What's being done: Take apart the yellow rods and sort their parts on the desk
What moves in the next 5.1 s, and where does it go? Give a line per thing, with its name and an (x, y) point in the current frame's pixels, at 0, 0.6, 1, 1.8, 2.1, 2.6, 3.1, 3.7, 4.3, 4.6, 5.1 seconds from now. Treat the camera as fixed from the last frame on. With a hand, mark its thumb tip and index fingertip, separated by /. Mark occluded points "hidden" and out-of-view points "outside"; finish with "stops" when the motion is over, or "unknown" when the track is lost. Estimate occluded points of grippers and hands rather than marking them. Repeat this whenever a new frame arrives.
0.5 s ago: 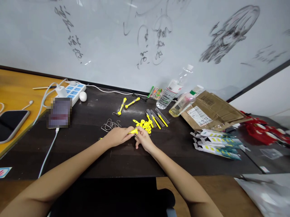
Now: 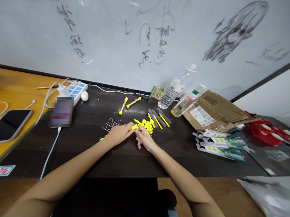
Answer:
yellow rod with metal spring: (118, 134) (118, 139) (118, 139) (115, 134) (118, 133) (123, 131) (127, 128) (122, 127) (122, 127) (121, 129) (119, 130)
clear plastic tube: hidden (129, 137) (128, 135) (126, 131) (128, 131) (130, 129) (129, 127) (128, 126) (128, 126) (129, 128) (128, 129)
yellow end cap: (135, 127) (135, 135) (135, 137) (132, 129) (134, 129) (137, 128) (140, 122) (139, 126) (143, 126) (142, 129) (136, 135)
small metal hook: (139, 127) (139, 125) (113, 121) hidden hidden hidden hidden hidden hidden hidden hidden
left hand: (160, 127)/(159, 124) (161, 134)/(161, 130) (161, 136)/(164, 130) (157, 129)/(156, 127) (160, 129)/(161, 125) (163, 128)/(164, 123) (162, 126)/(162, 125) (158, 126)/(155, 124) (158, 126)/(155, 124) (158, 126)/(156, 125) (156, 127)/(159, 122)
right hand: (163, 127)/(164, 128) (168, 121)/(167, 121) (145, 117)/(144, 117) (167, 122)/(164, 122) (165, 123)/(163, 124) (168, 124)/(167, 122) (169, 122)/(166, 116) (169, 121)/(169, 121) (173, 118)/(171, 121) (170, 121)/(170, 124) (164, 131)/(165, 131)

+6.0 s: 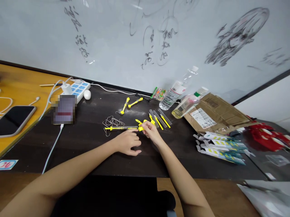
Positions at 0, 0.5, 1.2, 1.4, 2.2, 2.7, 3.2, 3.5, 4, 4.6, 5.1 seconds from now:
yellow end cap: (140, 129) (139, 130) (138, 131) (139, 130) (139, 129) (151, 120) (150, 120) (148, 122) hidden hidden hidden
left hand: (169, 147)/(164, 145) (169, 149)/(164, 146) (168, 146)/(164, 143) (168, 137)/(163, 138) (165, 127)/(163, 127) (163, 129)/(162, 128) (164, 130)/(164, 130) (165, 130)/(164, 130) (164, 128)/(163, 128) (157, 126)/(158, 121) (154, 126)/(153, 125)
right hand: (170, 120)/(170, 124) (168, 122)/(168, 125) (167, 122)/(168, 125) (168, 121)/(167, 124) (169, 121)/(168, 123) (178, 117)/(178, 114) (178, 117)/(176, 114) (178, 119)/(174, 115) (166, 129)/(165, 127) (178, 129)/(177, 128) (178, 126)/(175, 124)

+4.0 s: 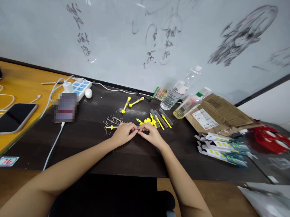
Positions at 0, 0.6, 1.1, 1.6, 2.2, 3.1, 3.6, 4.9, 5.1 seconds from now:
yellow rod with metal spring: (117, 127) (120, 127) (122, 128) (124, 127) (127, 133) (126, 134) (126, 134) (125, 136) (125, 136)
clear plastic tube: (125, 127) (129, 127) (130, 128) (133, 125) (140, 124) (154, 119) (169, 123) (154, 116) hidden
short yellow plunger pin: hidden (134, 127) (135, 128) (136, 123) (141, 122) (142, 124) stops
metal hanging ring: (108, 131) (108, 131) hidden hidden hidden (111, 144) (110, 145) hidden hidden
left hand: (164, 128)/(164, 128) (158, 126)/(159, 120) (155, 125)/(154, 124) (159, 124)/(157, 124) (164, 123)/(165, 125) (166, 123)/(166, 127) stops
right hand: (167, 128)/(165, 126) (179, 128)/(178, 128) (179, 125)/(176, 123) (175, 124)/(172, 122) (171, 119)/(168, 121) (186, 113)/(182, 114) (206, 111)/(200, 110) (185, 115)/(181, 114) (172, 121)/(169, 119)

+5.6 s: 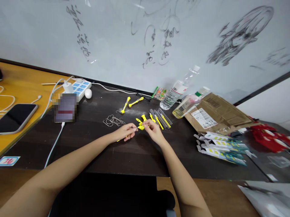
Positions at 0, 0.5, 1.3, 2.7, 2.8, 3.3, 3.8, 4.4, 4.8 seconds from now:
short yellow plunger pin: (141, 127) (142, 129) (140, 131) (139, 131) (138, 131) (140, 130) (151, 120) (150, 123) hidden
metal hanging ring: hidden (111, 145) hidden hidden hidden hidden hidden (122, 143) (125, 145)
left hand: (166, 125)/(164, 127) (165, 124)/(164, 128) (164, 129)/(165, 130) (164, 127)/(165, 129) (164, 127)/(165, 129) (164, 127)/(165, 126) (163, 125)/(164, 125) (158, 125)/(165, 121) (160, 127)/(164, 119)
right hand: (172, 121)/(171, 122) (168, 126)/(167, 127) (168, 127)/(171, 131) (167, 125)/(170, 130) (167, 124)/(170, 129) (168, 124)/(171, 130) (178, 117)/(179, 121) (179, 120)/(177, 119) (166, 125)/(165, 122)

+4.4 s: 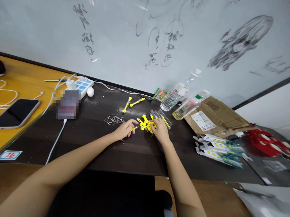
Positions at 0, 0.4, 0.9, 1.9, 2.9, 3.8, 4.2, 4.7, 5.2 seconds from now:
yellow rod with metal spring: (131, 130) (129, 133) (132, 128) (133, 120) (137, 130) (135, 128) stops
metal hanging ring: (123, 140) (126, 142) (130, 143) (142, 125) hidden (141, 124) stops
left hand: (159, 124)/(166, 120) (161, 127)/(166, 118) (163, 119)/(163, 110) (158, 114)/(157, 111) (166, 130)/(170, 128) (164, 126)/(166, 118) (165, 126)/(167, 119) (164, 127)/(167, 122) (163, 127)/(167, 116)
right hand: (180, 120)/(178, 119) (167, 125)/(166, 121) (160, 133)/(163, 130) (168, 124)/(169, 127) (173, 121)/(174, 124) (168, 124)/(170, 127) (167, 126)/(168, 128) (166, 124)/(164, 131) (166, 126)/(169, 128)

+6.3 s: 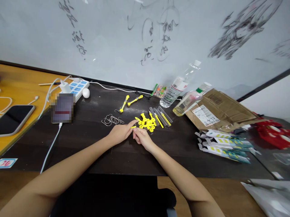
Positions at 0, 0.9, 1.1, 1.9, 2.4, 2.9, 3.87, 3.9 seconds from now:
yellow rod with metal spring: (133, 127) (132, 126) (132, 126) (134, 125) (133, 127) (133, 126) (136, 131) (137, 135)
left hand: (160, 126)/(164, 118) (160, 125)/(161, 123) (160, 126)/(159, 126) (161, 125)/(160, 126) (160, 125)/(159, 125) (161, 125)/(159, 127) (165, 129)/(165, 130) (166, 132)/(166, 132)

